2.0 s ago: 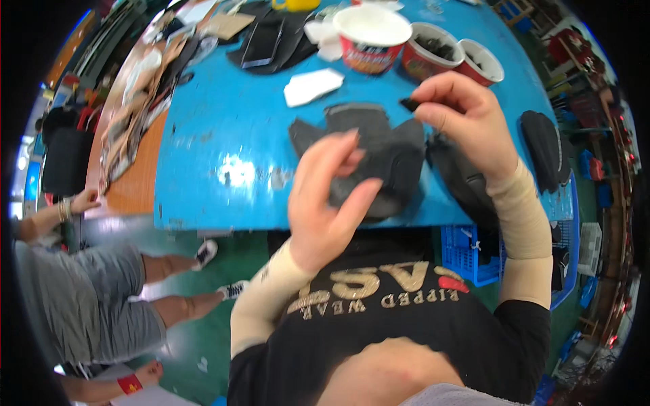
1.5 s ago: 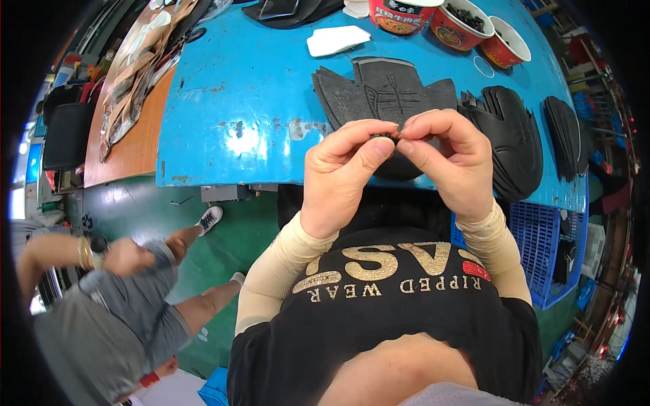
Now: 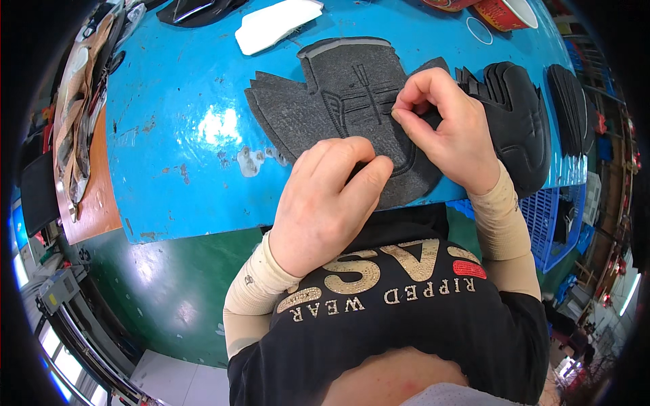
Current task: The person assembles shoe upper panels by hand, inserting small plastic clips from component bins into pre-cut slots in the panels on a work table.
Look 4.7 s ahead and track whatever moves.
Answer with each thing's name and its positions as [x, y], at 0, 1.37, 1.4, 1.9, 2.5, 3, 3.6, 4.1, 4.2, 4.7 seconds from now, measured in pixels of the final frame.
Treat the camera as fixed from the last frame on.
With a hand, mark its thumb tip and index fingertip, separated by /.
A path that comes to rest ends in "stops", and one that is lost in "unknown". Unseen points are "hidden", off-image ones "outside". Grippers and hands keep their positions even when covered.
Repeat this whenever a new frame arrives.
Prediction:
black plastic clip strip: hidden [401, 196] [401, 195] [400, 185] hidden hidden [374, 163] [343, 171] [340, 168] [366, 180]
left hand: [362, 179]/[384, 162] [389, 207]/[390, 191] [390, 206]/[392, 191] [385, 198]/[391, 179] [362, 170]/[383, 154] [375, 155]/[380, 126] [367, 171]/[379, 139] [341, 183]/[344, 154] [339, 176]/[342, 146] [366, 194]/[360, 163]
right hand: [400, 110]/[409, 96] [406, 199]/[412, 188] [407, 199]/[413, 188] [402, 186]/[408, 177] [410, 120]/[419, 111] [412, 121]/[412, 110] [413, 169]/[420, 149] [475, 213]/[475, 201] [478, 232]/[473, 228] [392, 197]/[399, 178]

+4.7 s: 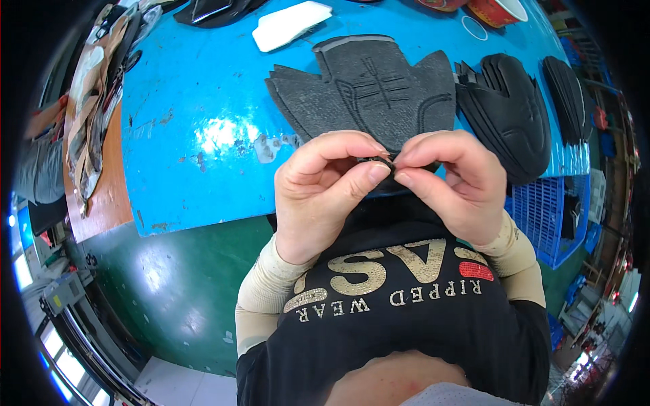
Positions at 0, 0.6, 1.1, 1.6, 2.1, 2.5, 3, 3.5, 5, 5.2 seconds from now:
black plastic clip strip: [379, 161] [379, 175] [375, 163] hidden hidden hidden hidden hidden hidden hidden
dark gray shoe upper panel: [374, 104] [374, 104] [374, 104] [374, 104] [374, 104] [374, 104] [374, 104] [374, 104] [512, 114] [512, 114]
left hand: [379, 174]/[373, 144] [386, 187]/[380, 153] [373, 177]/[371, 144] [357, 161]/[369, 137] [358, 157]/[372, 116] [360, 149]/[367, 118] [338, 160]/[348, 140] [339, 168]/[345, 148] [376, 163]/[379, 147] [374, 159]/[383, 145]
right hand: [404, 178]/[409, 158] [407, 175]/[413, 152] [398, 161]/[406, 146] [397, 114]/[400, 105] [413, 122]/[398, 107] [395, 128]/[386, 117] [427, 108]/[455, 74] [423, 111]/[448, 88] [430, 116]/[443, 104] [412, 109]/[422, 96]

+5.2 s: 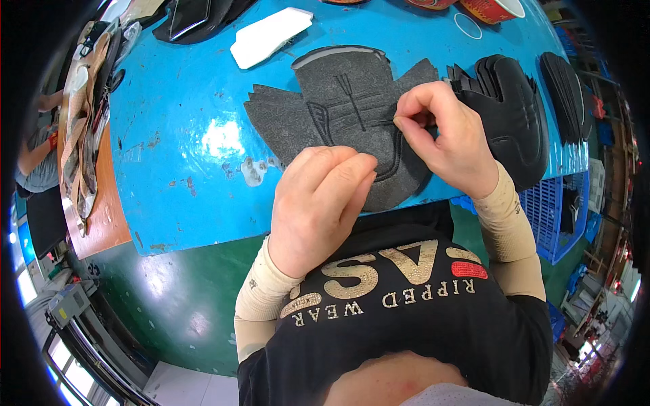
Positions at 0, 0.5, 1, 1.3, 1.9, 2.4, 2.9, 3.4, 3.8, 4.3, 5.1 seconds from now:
black plastic clip strip: hidden hidden hidden hidden [378, 178] [361, 182] [351, 186] [355, 179] hidden hidden hidden
left hand: [362, 173]/[370, 162] [365, 163]/[380, 134] [362, 162]/[376, 127] [369, 157]/[373, 126] [374, 192]/[372, 166] [354, 195]/[353, 161] [361, 192]/[355, 172] [355, 187]/[355, 171] [330, 174]/[338, 156] [343, 172]/[352, 134] [329, 163]/[340, 131]
right hand: [401, 118]/[412, 105] [395, 117]/[400, 108] [394, 122]/[394, 113] [409, 139]/[396, 119] [395, 179]/[395, 162] [380, 189]/[384, 172] [392, 167]/[418, 147] [380, 179]/[404, 167] [380, 125]/[387, 121] [387, 126]/[378, 117] [388, 132]/[373, 123]

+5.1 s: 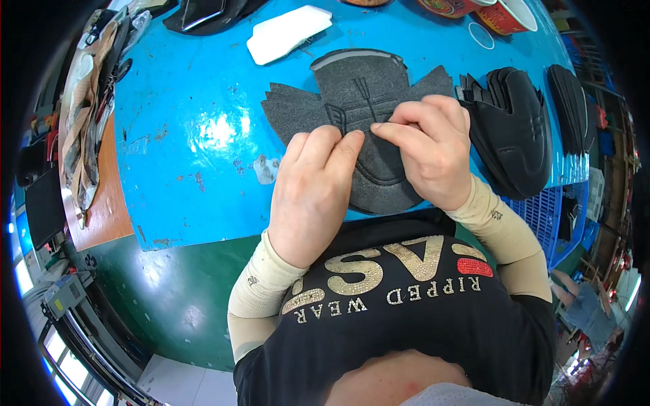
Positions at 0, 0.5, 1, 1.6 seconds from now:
left hand: [342, 161]/[355, 131] [248, 141]/[246, 120] [255, 159]/[252, 136] [255, 151]/[250, 129]
right hand: [401, 133]/[388, 125] [533, 51]/[528, 34] outside outside

